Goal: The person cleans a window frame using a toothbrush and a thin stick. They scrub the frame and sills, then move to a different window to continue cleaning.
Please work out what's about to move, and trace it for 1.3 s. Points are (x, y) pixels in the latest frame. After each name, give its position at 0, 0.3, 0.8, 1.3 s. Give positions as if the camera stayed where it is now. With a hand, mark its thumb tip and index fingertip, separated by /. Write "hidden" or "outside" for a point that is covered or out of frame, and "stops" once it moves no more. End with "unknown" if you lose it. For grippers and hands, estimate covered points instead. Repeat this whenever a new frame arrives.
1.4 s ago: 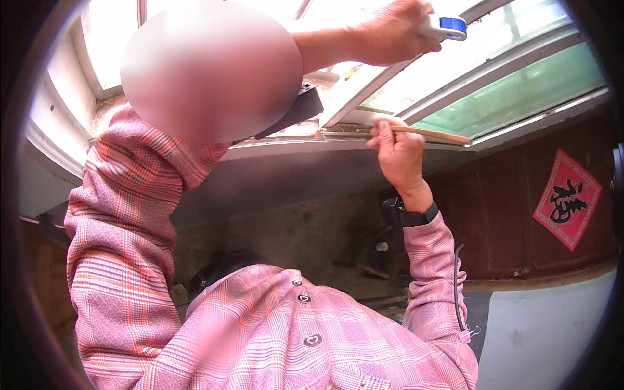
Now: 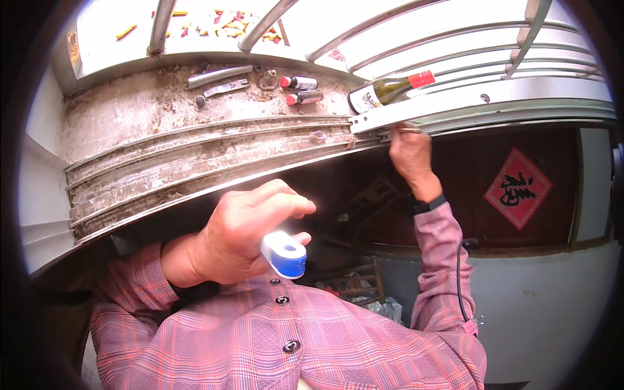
blue and white cleaning brush: (284, 253) (283, 252) (282, 242) (278, 234)
thin wooden stick: (409, 131) (411, 136) (407, 131) (422, 144)
left hand: (302, 238)/(306, 210) (300, 235)/(303, 205) (298, 227)/(300, 200) (295, 223)/(298, 198)

